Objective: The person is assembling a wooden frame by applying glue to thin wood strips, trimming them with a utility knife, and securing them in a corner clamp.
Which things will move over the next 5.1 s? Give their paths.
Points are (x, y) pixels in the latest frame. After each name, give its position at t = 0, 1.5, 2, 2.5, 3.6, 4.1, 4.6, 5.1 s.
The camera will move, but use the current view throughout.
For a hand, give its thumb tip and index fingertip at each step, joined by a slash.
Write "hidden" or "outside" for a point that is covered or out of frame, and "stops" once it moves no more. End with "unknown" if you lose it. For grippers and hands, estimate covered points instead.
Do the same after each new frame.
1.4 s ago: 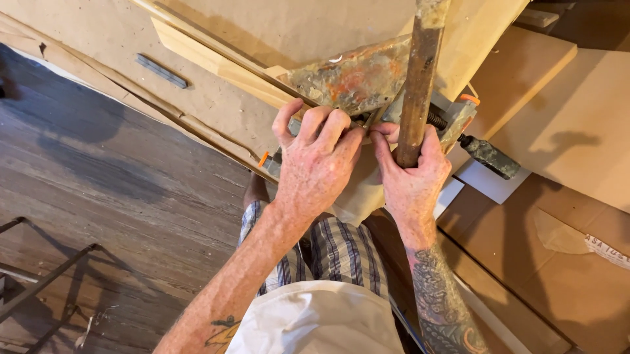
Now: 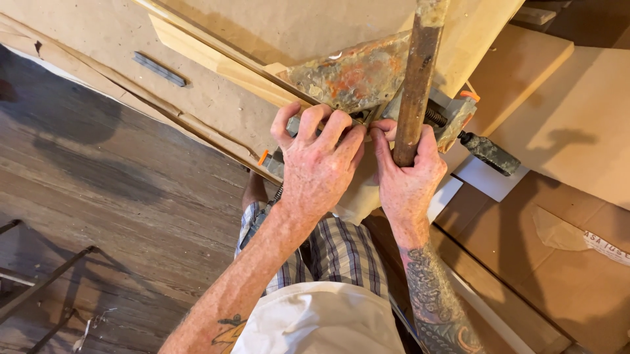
hammer with wooden handle: (421, 64) (400, 186) (398, 190) (398, 186) (427, 193) (413, 195) (507, 236) (409, 192)
left hand: (359, 125)/(354, 137) (350, 128)/(353, 137) (352, 129)/(352, 139) (349, 129)/(351, 140) (342, 139)/(354, 106) (343, 143)/(354, 104) (340, 138)/(352, 105) (341, 138)/(354, 102)
right hand: (376, 125)/(391, 133) (408, 271)/(418, 232) (407, 273)/(419, 233) (408, 273)/(420, 233) (416, 273)/(417, 258) (414, 273)/(414, 255) (439, 293)/(437, 274) (410, 272)/(410, 256)

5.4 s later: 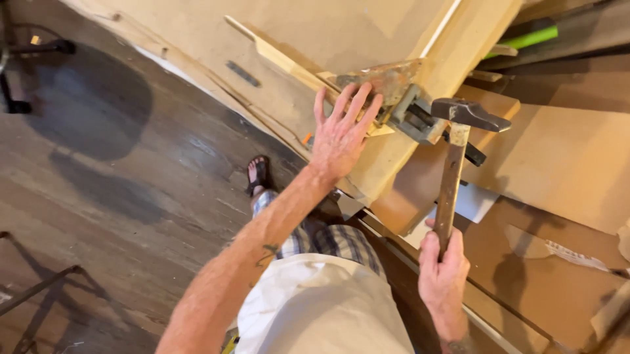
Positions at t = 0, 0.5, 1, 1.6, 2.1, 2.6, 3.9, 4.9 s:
hammer with wooden handle: (453, 165) (439, 173) (406, 162) (407, 164) (448, 156) (455, 179) (432, 161) outside
left hand: (360, 135)/(379, 96) (345, 125)/(377, 86) (347, 120)/(373, 83) (338, 119)/(372, 83) (337, 120)/(372, 83) (336, 118)/(371, 82) (338, 120)/(374, 80) (382, 149)/(400, 116)
right hand: (434, 235)/(427, 225) (429, 239)/(425, 230) (405, 225)/(407, 219) (410, 222)/(413, 212) (424, 224)/(421, 213) (420, 226)/(420, 217) (427, 223)/(423, 216) outside

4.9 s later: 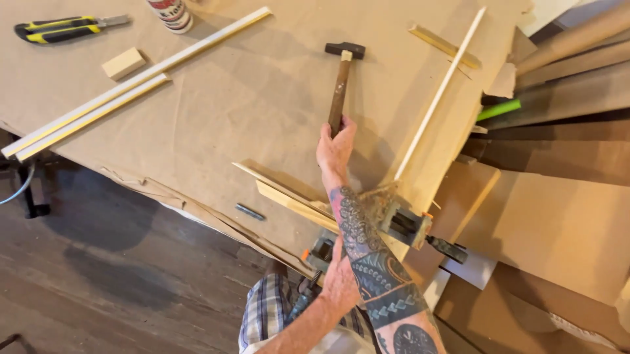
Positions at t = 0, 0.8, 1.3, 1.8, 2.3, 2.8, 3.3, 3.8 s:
hammer with wooden handle: (341, 87) (324, 120) stops
black clamp screw handle: (449, 250) (438, 241) (437, 237) (436, 242) (448, 248) stops
left hand: (378, 271)/(389, 245) (321, 293)/(315, 306) (324, 299)/(313, 317) (322, 301)/(305, 316) (312, 319)/(297, 308) (297, 307)/(310, 315) (296, 314)/(311, 331) (343, 278)/(314, 256)
right hand: (328, 124)/(339, 117) (429, 254)/(426, 247) (434, 245)/(444, 252) (436, 246)/(443, 247) (454, 241)/(441, 255) (452, 257)/(460, 251) (456, 262)/(457, 254) (458, 256)/(471, 250)

